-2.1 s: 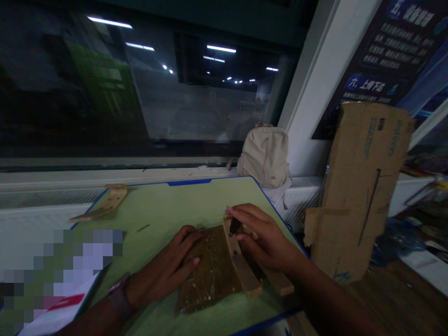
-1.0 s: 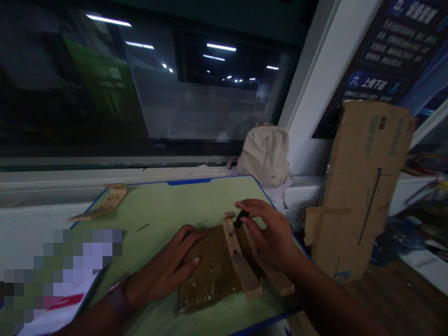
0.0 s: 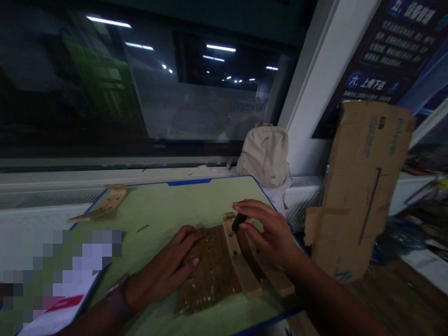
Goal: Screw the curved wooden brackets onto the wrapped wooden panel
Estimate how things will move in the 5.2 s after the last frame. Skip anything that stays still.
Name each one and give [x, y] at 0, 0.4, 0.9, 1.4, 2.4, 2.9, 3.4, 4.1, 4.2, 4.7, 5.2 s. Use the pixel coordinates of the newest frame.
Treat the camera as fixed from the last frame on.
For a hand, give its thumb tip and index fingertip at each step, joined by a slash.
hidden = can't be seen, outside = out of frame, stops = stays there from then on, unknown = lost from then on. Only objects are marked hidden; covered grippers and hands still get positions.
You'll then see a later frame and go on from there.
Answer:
right hand: [240, 227]/[234, 213] [239, 228]/[234, 213] [238, 232]/[234, 216] [240, 227]/[236, 217] [242, 225]/[233, 215] [238, 232]/[238, 219] [239, 230]/[234, 218] [240, 228]/[237, 221] [239, 230]/[241, 222] [239, 227]/[237, 220] [241, 229]/[230, 215]

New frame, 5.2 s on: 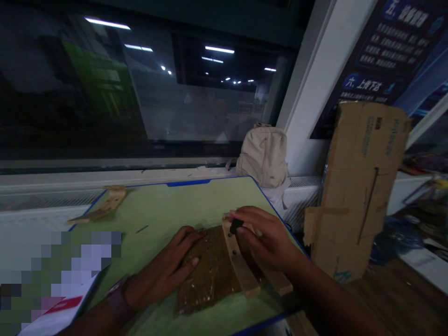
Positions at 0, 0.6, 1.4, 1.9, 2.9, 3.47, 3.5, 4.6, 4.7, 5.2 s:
small black screwdriver: [236, 225] [242, 224] [240, 233] [238, 225] [238, 229] [236, 227] [236, 227] [242, 220] stops
right hand: [240, 229]/[229, 215] [240, 229]/[235, 220] [236, 243]/[231, 225] [240, 232]/[236, 220] [243, 233]/[234, 226] [241, 231]/[231, 220] [241, 230]/[232, 218] [242, 224]/[239, 216] stops

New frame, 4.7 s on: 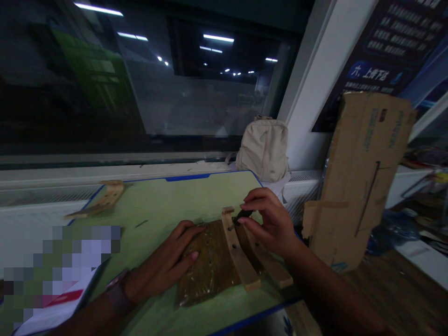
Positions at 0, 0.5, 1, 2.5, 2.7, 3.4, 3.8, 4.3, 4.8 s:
right hand: [239, 220]/[240, 211] [239, 219]/[238, 210] [239, 219]/[238, 212] [240, 220]/[242, 212] [239, 227]/[238, 215] [242, 218]/[235, 206] [243, 224]/[232, 210] stops

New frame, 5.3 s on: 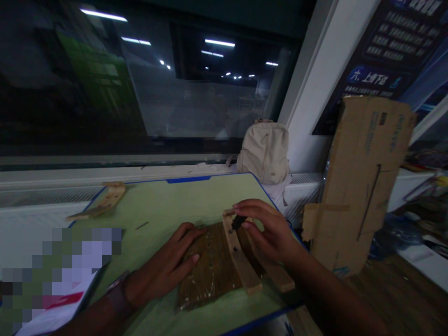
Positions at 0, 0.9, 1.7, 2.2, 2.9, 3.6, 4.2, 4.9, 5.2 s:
right hand: [244, 224]/[233, 215] [245, 226]/[235, 216] [249, 221]/[234, 206] [247, 222]/[237, 214] [246, 220]/[236, 211] [240, 231]/[240, 219] [245, 225]/[243, 222] [245, 225]/[239, 216] [246, 223]/[239, 213]

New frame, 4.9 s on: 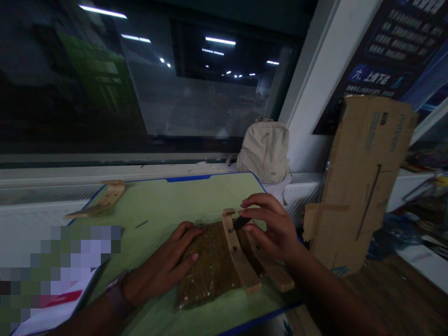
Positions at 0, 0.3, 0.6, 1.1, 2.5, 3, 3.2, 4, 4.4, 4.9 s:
right hand: [245, 224]/[238, 215] [245, 222]/[239, 212] [240, 226]/[243, 216] [247, 221]/[235, 208] [244, 225]/[231, 212] [243, 227]/[230, 216] [242, 227]/[238, 213] [243, 229]/[232, 216] [244, 230]/[230, 216] [248, 225]/[232, 208]

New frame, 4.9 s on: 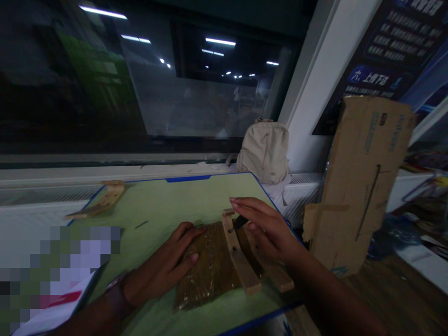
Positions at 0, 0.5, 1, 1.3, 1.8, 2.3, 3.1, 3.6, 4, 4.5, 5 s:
right hand: [248, 225]/[232, 208] [240, 230]/[243, 216] [240, 229]/[240, 218] [244, 225]/[241, 218] [241, 222]/[239, 211] [240, 228]/[238, 217] [244, 228]/[231, 217] [238, 231]/[235, 222] [237, 237]/[238, 222] [241, 234]/[233, 218] [240, 233]/[230, 216]

